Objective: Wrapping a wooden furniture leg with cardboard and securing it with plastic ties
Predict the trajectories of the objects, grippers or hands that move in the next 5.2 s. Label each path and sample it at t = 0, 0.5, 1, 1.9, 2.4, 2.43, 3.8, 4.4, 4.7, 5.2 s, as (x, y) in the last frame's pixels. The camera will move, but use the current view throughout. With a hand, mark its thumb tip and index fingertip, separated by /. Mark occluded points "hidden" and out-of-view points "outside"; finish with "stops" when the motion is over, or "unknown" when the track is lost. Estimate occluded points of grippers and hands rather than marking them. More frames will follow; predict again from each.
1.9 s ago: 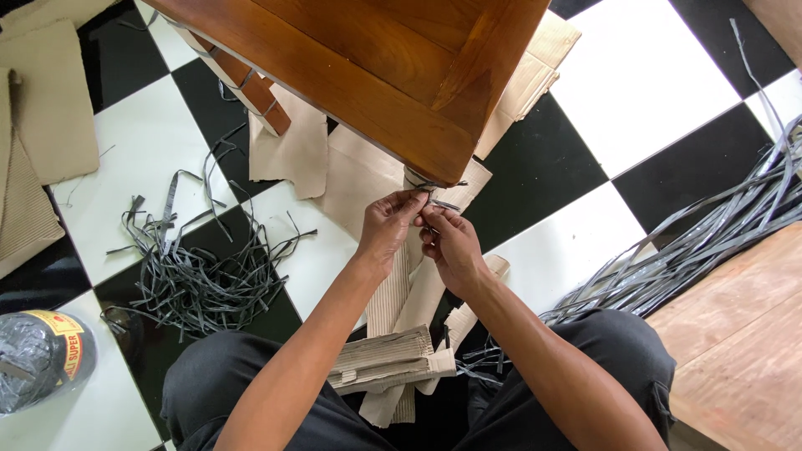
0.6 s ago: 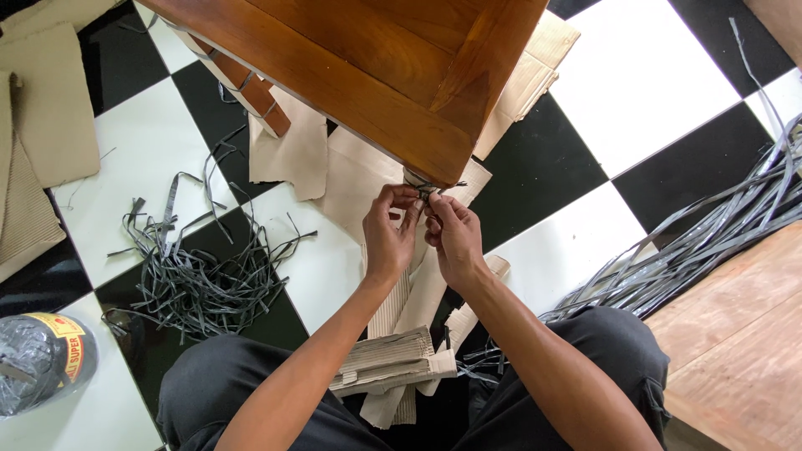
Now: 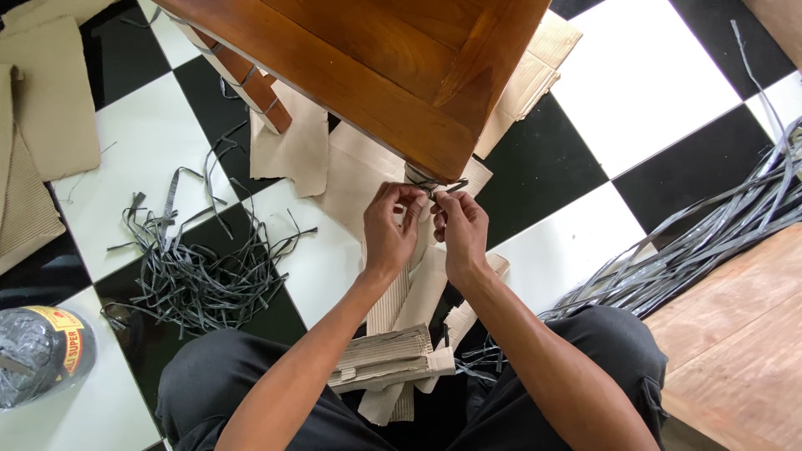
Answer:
gray plastic tie: (292, 237) (292, 237) (292, 237) (292, 240) (325, 223) (333, 227) (424, 198) (405, 190) (398, 196) (398, 200)
left hand: (426, 195)/(423, 198) (417, 190)/(414, 194) (387, 214)/(382, 202) (297, 259)/(294, 250) (342, 247)/(344, 235) (347, 251)/(351, 237) (410, 199)/(403, 147) (391, 208)/(399, 210) (379, 225)/(391, 220) (383, 227)/(393, 223)
right hand: (442, 195)/(441, 201) (453, 194)/(449, 200) (418, 220)/(415, 230) (371, 261)/(366, 256) (362, 256)/(360, 233) (363, 257)/(360, 234) (445, 192)/(435, 205) (450, 211)/(453, 208) (436, 222)/(423, 206) (428, 215)/(421, 209)

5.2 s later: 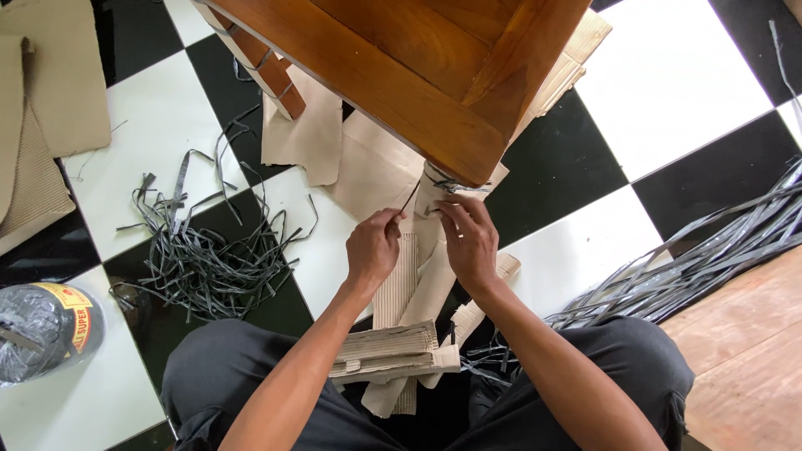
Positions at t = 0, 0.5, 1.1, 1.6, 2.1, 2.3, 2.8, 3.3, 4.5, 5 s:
gray plastic tie: (412, 194) (426, 202) (431, 199) (430, 200) (433, 200) (437, 200) (436, 203) (440, 196) stops
left hand: (395, 221)/(405, 217) (419, 227)/(427, 221) (420, 202)/(431, 194) (428, 208)/(427, 195) (438, 209)/(439, 212) (440, 203)/(444, 208) (425, 202)/(426, 199) (404, 189)/(408, 187) (439, 205)/(436, 205) (438, 199)/(438, 200)
right hand: (441, 210)/(435, 204) (433, 205)/(427, 203) (436, 208)/(434, 208) (437, 211)/(435, 211) (441, 209)/(441, 211) (442, 210)/(440, 212) (448, 204)/(450, 212) (470, 196)/(468, 205) (463, 199)/(455, 203) (439, 213)/(432, 216)

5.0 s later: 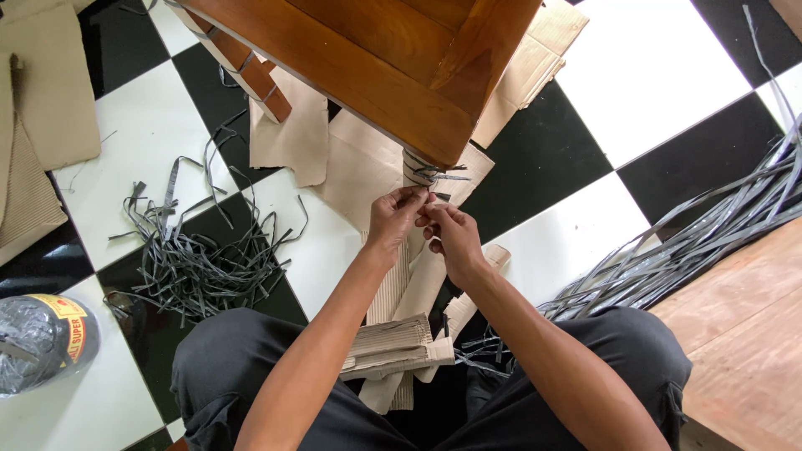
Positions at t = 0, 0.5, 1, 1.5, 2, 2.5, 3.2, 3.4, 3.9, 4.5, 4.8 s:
left hand: (427, 193)/(427, 194) (428, 198)/(428, 195) (424, 202)/(424, 199) (431, 203)/(427, 198) (432, 206)/(432, 201) (428, 203)/(430, 196) (431, 201)/(428, 195) (432, 198)/(427, 194) (426, 193)/(423, 191) (422, 215)/(418, 213) (365, 238)/(354, 224)
right hand: (429, 208)/(421, 210) (432, 195)/(432, 194) (431, 200)/(432, 205) (442, 195)/(445, 195) (437, 195)/(436, 192) (432, 201)/(430, 192) (440, 195)/(435, 194) (439, 192)/(435, 192) (445, 195)/(441, 195) (422, 235)/(427, 236) (388, 253)/(393, 254)

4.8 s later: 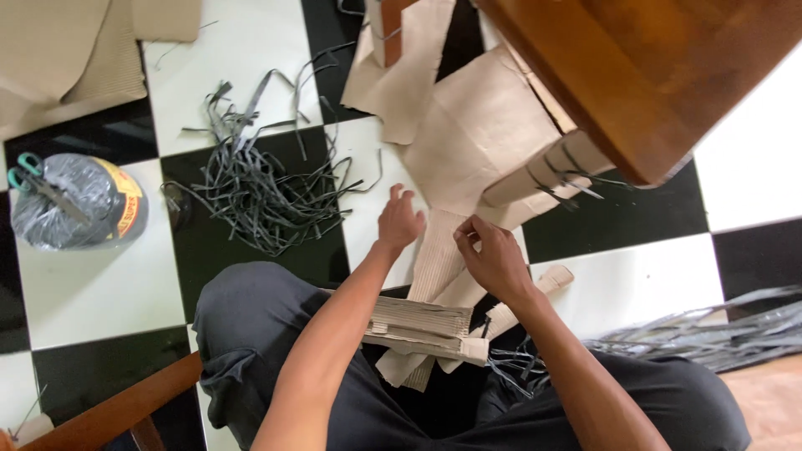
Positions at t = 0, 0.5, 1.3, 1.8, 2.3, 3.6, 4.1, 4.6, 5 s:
gray plastic tie: (376, 182) (371, 186) (559, 230) (546, 199) (525, 181) (508, 196) (515, 217) (532, 205) (533, 202)
left hand: (419, 214)/(412, 197) (387, 211)/(376, 194) (472, 208)/(476, 199) (521, 197)/(504, 166) (493, 162)/(491, 162) (467, 205)/(470, 207) (481, 218)/(484, 217) (501, 219)/(497, 222) (492, 209)/(503, 195)
right hand: (458, 237)/(461, 239) (444, 248)/(447, 247) (565, 228)/(560, 233) (531, 187)/(526, 180) (519, 187)/(522, 185) (529, 209)/(519, 198) (510, 208)/(506, 204) stops

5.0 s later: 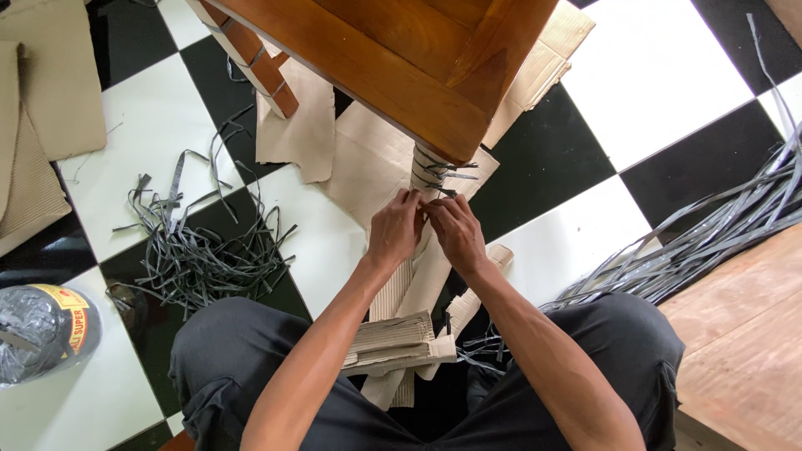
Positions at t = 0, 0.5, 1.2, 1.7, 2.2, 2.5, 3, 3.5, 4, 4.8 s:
left hand: (417, 215)/(423, 200) (426, 199)/(430, 210) (430, 207)/(426, 217) (405, 197)/(405, 201) (396, 191)/(400, 191) (397, 192)/(401, 191) (414, 197)/(415, 201) (428, 201)/(425, 206) stops
right hand: (428, 209)/(424, 209) (432, 208)/(428, 208) (435, 210)/(435, 211) (460, 196)/(458, 200) (467, 197)/(471, 195) (437, 203)/(439, 202) (446, 204)/(440, 205) (440, 201)/(437, 207) (427, 215)/(426, 222) (433, 199)/(429, 210)

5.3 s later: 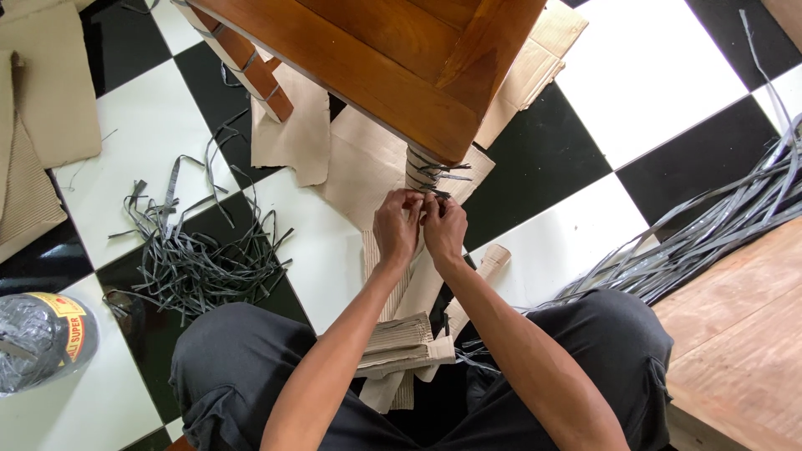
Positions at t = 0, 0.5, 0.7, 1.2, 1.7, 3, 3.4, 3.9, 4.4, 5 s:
gray plastic tie: hidden hidden hidden (282, 235) (255, 198) hidden (409, 163) (431, 174) (400, 186) (408, 181)
left hand: (419, 200)/(421, 199) (408, 198)/(406, 191) (389, 213)/(382, 204) (307, 246)/(295, 240) (259, 208)/(247, 198) (367, 143)/(371, 126) (397, 137)/(398, 143) (386, 172)/(388, 172) (389, 192)/(392, 192) (413, 199)/(410, 201)
right hand: (429, 195)/(420, 211) (461, 201)/(452, 204) (426, 222)/(420, 229) (354, 248)/(356, 254) (337, 241)/(340, 243) (468, 142)/(462, 142) (436, 133)/(434, 141) (444, 198)/(421, 186) (416, 190)/(407, 186) (416, 190)/(410, 187)

